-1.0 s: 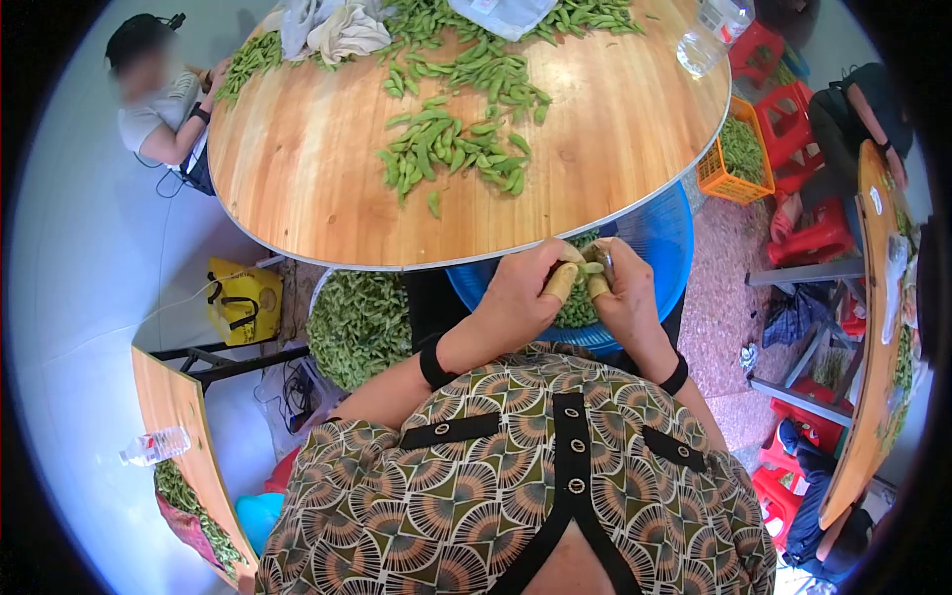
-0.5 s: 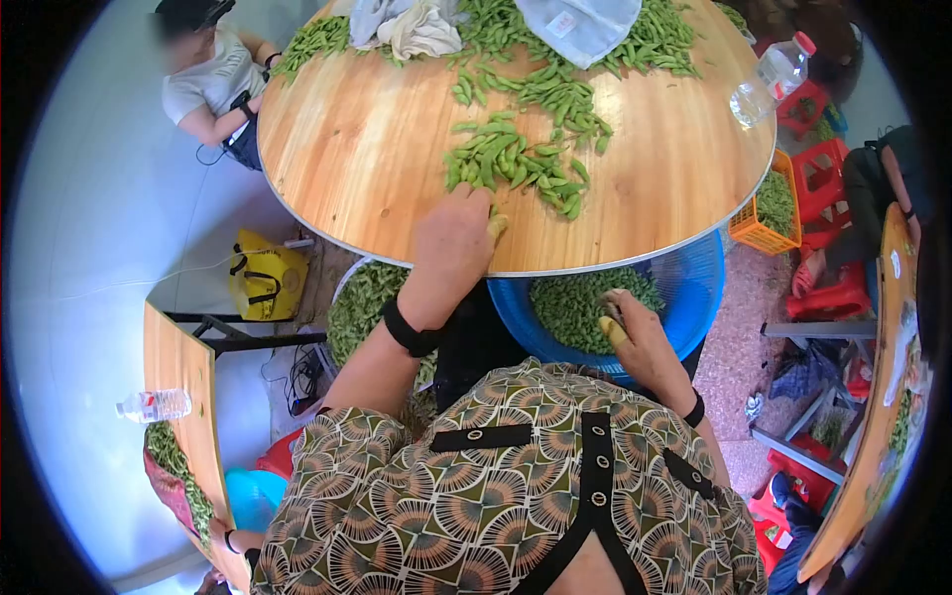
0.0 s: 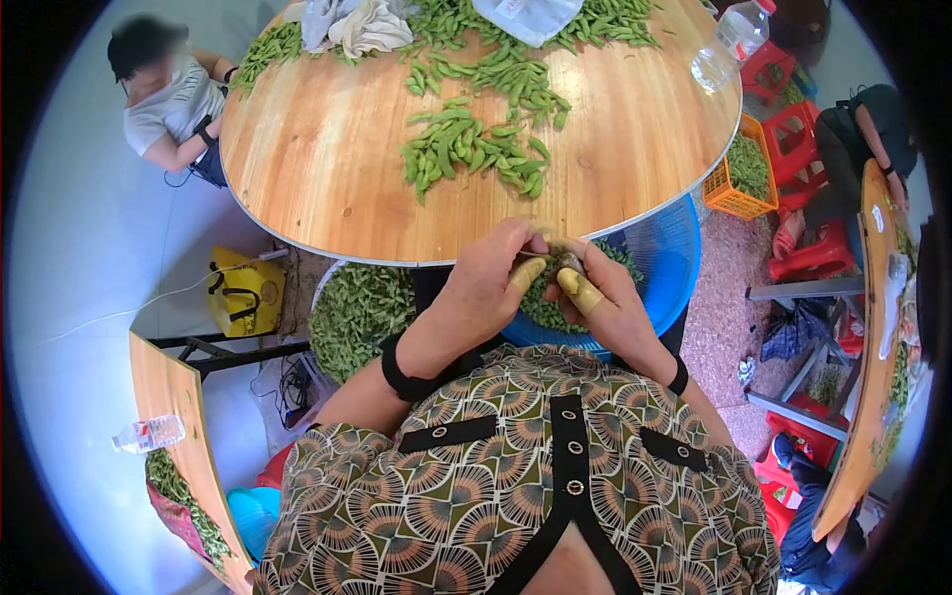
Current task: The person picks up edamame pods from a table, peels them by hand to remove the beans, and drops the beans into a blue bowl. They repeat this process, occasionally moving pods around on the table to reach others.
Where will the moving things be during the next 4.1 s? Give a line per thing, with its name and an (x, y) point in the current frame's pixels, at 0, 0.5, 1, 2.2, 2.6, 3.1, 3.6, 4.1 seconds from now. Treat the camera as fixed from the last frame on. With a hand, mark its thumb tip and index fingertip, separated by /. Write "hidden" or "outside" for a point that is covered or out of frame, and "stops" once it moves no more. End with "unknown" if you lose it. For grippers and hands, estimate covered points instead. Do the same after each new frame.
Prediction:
green edamame pod: (544, 257) (566, 262) (588, 285) hidden hidden hidden hidden hidden
small metal peeling tool: (571, 263) (589, 279) (604, 287) (610, 294) (601, 292) (586, 291) (598, 294) (581, 290)
loose bunch of edamame pods: (513, 80) (513, 80) (513, 80) (513, 80) (513, 80) (518, 108) (501, 124) (501, 124)
handful of edamame pods: hidden hidden hidden hidden hidden hidden (478, 34) (436, 61)
left hand: (538, 268)/(546, 243) (555, 263)/(556, 250) (576, 285)/(580, 270) (526, 287)/(534, 266) (457, 157)/(455, 138) (533, 114)/(520, 101) (488, 24)/(488, 19) (445, 45)/(443, 42)
right hand: (564, 274)/(545, 251) (587, 290)/(572, 255) (601, 297)/(585, 289) (607, 304)/(607, 298) (602, 300)/(593, 286) (587, 301)/(576, 285) (588, 302)/(590, 287) (573, 299)/(573, 283)

